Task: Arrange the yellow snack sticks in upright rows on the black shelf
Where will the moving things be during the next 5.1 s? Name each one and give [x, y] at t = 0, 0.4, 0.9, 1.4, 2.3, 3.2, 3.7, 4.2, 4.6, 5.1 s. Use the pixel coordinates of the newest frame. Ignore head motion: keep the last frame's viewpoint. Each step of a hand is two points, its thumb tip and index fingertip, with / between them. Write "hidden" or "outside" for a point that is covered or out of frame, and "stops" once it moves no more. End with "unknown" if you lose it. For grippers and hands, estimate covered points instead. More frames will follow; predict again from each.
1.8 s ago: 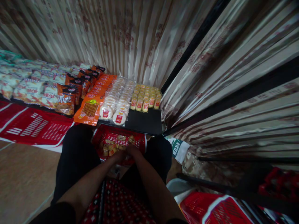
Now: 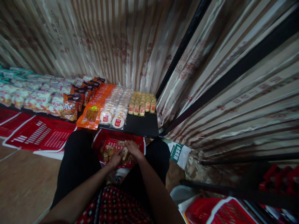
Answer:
yellow snack stick pack with red label: [125, 154] [125, 153] [124, 152] [126, 152] [128, 148] [125, 147] [126, 147] [128, 139] [132, 133] [136, 129]
left hand: [123, 153]/[125, 152] [122, 151]/[125, 150] [124, 150]/[126, 151] [125, 151]/[127, 152] [127, 150]/[128, 147] [123, 145]/[124, 144] [125, 141]/[125, 144] [128, 134]/[126, 133] [132, 135]/[129, 134] [135, 128]/[133, 129]
right hand: [126, 141]/[125, 146] [126, 139]/[124, 144] [125, 141]/[124, 144] [126, 141]/[127, 144] [132, 137]/[129, 142] [131, 143]/[128, 142] [131, 144]/[125, 142] [131, 138]/[129, 137] [136, 134]/[136, 133] [138, 132]/[139, 132]

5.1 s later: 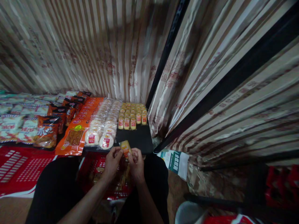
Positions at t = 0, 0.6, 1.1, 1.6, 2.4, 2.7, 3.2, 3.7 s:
yellow snack stick pack with red label: [126, 149] [133, 136] [139, 125] [141, 121] stops
left hand: [124, 150]/[123, 149] [131, 140]/[131, 136] [138, 131]/[138, 126] [140, 129]/[141, 126] stops
right hand: [129, 153]/[131, 151] [136, 140]/[137, 139] [142, 130]/[142, 129] [143, 126]/[143, 126] stops

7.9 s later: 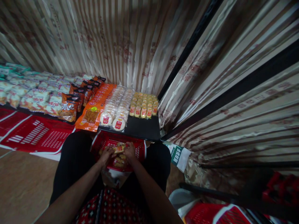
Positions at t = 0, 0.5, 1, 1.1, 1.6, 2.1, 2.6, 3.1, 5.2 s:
yellow snack stick pack with red label: [119, 149] [116, 150] [118, 150] [118, 150] [118, 150] [118, 147] [122, 145] [133, 136] [158, 116]
left hand: [114, 150]/[114, 147] [113, 148]/[112, 145] [114, 149]/[114, 146] [114, 149]/[114, 146] [116, 150]/[115, 147] [118, 148]/[116, 145] [121, 146]/[119, 143] [133, 137]/[130, 136] [158, 120]/[157, 116]

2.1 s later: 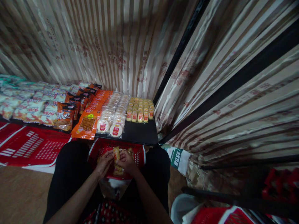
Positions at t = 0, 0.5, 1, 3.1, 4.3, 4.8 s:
yellow snack stick pack with red label: [116, 154] [120, 152] [131, 141] [154, 119] [152, 117] [152, 116]
left hand: [116, 155]/[114, 152] [118, 153]/[117, 149] [130, 143]/[127, 142] [154, 124]/[153, 120] [152, 123]/[153, 121] [151, 123]/[153, 121]
right hand: [116, 162]/[119, 156] [123, 160]/[122, 154] [134, 146]/[134, 144] [153, 127]/[157, 121] [152, 125]/[153, 119] [152, 125]/[154, 118]

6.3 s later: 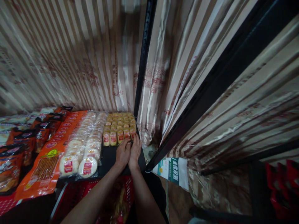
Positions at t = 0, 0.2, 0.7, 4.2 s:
left hand: [129, 144]/[132, 140] [128, 145]/[131, 142] [128, 157]/[131, 152] [95, 210]/[96, 202]
right hand: [133, 144]/[134, 134] [133, 144]/[134, 134] [131, 156]/[126, 148] [98, 217]/[97, 222]

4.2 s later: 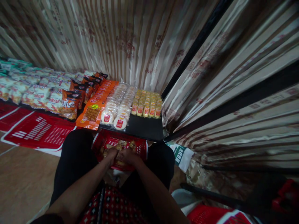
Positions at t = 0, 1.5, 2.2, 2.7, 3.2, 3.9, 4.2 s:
yellow snack stick pack with red label: [119, 149] [121, 152] [121, 153] [120, 154] [121, 148] [124, 143] [126, 143]
left hand: [119, 153]/[120, 149] [120, 155]/[124, 146] [121, 153]/[123, 147] [120, 151]/[122, 147] [119, 153]/[123, 150] [127, 150]/[125, 150] [129, 149]/[128, 147]

